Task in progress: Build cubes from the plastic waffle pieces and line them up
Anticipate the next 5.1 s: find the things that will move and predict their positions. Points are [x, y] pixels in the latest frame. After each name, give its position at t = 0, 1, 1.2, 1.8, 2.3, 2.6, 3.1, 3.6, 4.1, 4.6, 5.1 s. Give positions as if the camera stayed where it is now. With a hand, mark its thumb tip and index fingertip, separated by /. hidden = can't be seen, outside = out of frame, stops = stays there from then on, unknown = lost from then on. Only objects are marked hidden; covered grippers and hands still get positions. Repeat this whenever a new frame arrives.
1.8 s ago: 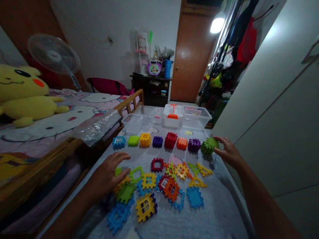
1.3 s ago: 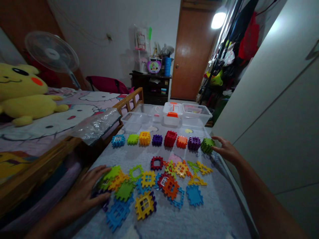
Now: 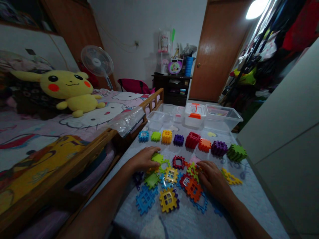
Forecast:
lime solid waffle square: [158, 159] [167, 151] [168, 154] [168, 154] [168, 154] [168, 154] [168, 154] [168, 154] [171, 154] [171, 154] [155, 137]
lime waffle square with white window: hidden hidden hidden [152, 152] [150, 153] [149, 154] [160, 148] [168, 153] [170, 152] [170, 152] [154, 135]
left hand: [157, 165]/[160, 150] [167, 157]/[169, 146] [163, 156]/[165, 147] [155, 153]/[153, 156] [149, 154]/[152, 147] [146, 161]/[151, 149] [159, 155]/[160, 145] [165, 158]/[168, 151] [167, 159]/[167, 151] [166, 159]/[167, 152] [153, 142]/[156, 135]

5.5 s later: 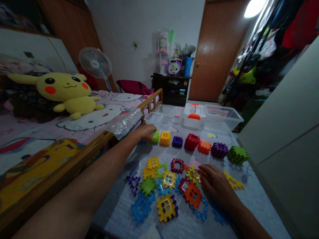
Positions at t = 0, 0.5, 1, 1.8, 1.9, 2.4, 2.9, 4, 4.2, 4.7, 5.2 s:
yellow waffle frame with arched opening: [153, 163] [153, 163] [153, 163] [154, 157] [154, 155] [154, 157] [154, 157] [154, 157] [154, 157] [155, 158] [161, 141]
yellow solid waffle square: [149, 173] [149, 173] [149, 173] [149, 173] [149, 173] [149, 173] [148, 169] [141, 159] [149, 154] [154, 156] [160, 139]
left hand: [152, 141]/[156, 133] [152, 142]/[156, 136] [153, 142]/[158, 131] [153, 159]/[158, 157] [154, 157]/[159, 152] [145, 172]/[148, 164] [142, 174]/[146, 168] [141, 164]/[143, 155] [149, 160]/[151, 149] [154, 163]/[156, 154] [160, 146]/[162, 137]

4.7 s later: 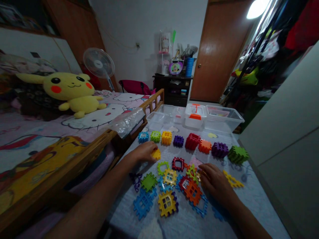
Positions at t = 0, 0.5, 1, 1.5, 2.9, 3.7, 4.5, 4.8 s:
yellow waffle frame with arched opening: [157, 156] [163, 140] [167, 136] hidden hidden hidden hidden hidden
yellow solid waffle square: [156, 154] [162, 138] [167, 134] stops
lime open waffle frame: [163, 168] [163, 168] [163, 168] [163, 168] [168, 164] [168, 164] [154, 135] [156, 133]
left hand: [155, 161]/[157, 152] [161, 145]/[163, 136] [165, 138]/[168, 132] [163, 151]/[169, 143] [154, 167]/[164, 163] [165, 172]/[169, 160] [151, 140]/[154, 131] [154, 138]/[158, 130]

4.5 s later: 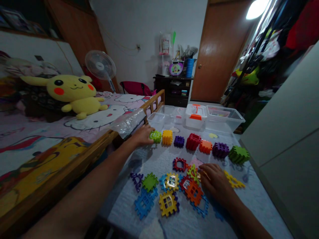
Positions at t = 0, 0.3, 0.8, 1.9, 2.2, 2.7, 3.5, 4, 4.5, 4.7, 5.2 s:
red open waffle frame: [179, 165] [179, 165] [179, 165] [179, 161] [173, 158] [170, 161] stops
red waffle square with white window: [185, 184] [185, 184] [185, 184] [185, 184] [185, 184] [190, 174] [193, 175] [189, 167] [170, 159] stops
orange waffle window square: [194, 192] [194, 192] [194, 192] [200, 180] [207, 177] [206, 176] [204, 174] stops
left hand: [152, 141]/[155, 132] [155, 138]/[158, 130] [155, 138]/[160, 128] [177, 163]/[179, 163] [170, 154]/[171, 160] [165, 156]/[168, 153] [189, 182]/[195, 170] [187, 176]/[189, 164] [171, 166]/[172, 157] stops
right hand: [203, 175]/[198, 170] [204, 174]/[199, 169] [205, 174]/[199, 168] [199, 188]/[194, 165] [204, 183]/[197, 164] [195, 181]/[191, 180] [211, 167]/[206, 161] [214, 169]/[207, 161] [210, 168]/[206, 162] stops

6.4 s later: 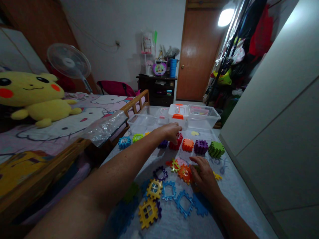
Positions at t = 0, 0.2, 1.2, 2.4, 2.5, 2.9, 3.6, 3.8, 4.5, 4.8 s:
orange waffle window square: [185, 173] [185, 173] [185, 174] [190, 161] [189, 162] [187, 160] [186, 160] [189, 156] [188, 143] [188, 143]
left hand: [175, 144]/[181, 133] [175, 144]/[179, 137] [177, 144]/[178, 136] [135, 168]/[138, 166] [137, 165]/[140, 163] [129, 160]/[132, 159] [133, 163]/[134, 163] stops
right hand: [193, 166]/[189, 160] [193, 166]/[189, 160] [193, 166]/[190, 159] [194, 162]/[192, 162] [193, 163]/[191, 158] [189, 165]/[189, 157] [187, 164]/[187, 161] [190, 159]/[188, 151] [197, 144]/[197, 135] [207, 166]/[204, 162]

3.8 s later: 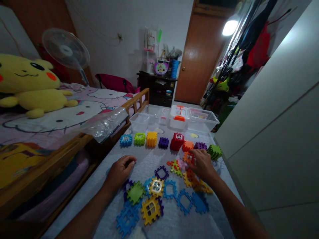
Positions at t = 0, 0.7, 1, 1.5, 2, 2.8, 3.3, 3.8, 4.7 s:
orange waffle window square: [189, 157] [188, 145] stops
yellow waffle window square: [188, 179] [188, 179] [188, 179] [188, 179] [187, 179] [186, 173] [173, 178] [156, 185] [154, 185]
right hand: [190, 160]/[189, 152] [198, 146]/[198, 138] [206, 167]/[203, 164] [204, 170]/[200, 165] [189, 184]/[182, 174] [184, 177]/[183, 165] [170, 184]/[170, 169] [156, 193]/[154, 177] [156, 191]/[153, 172]

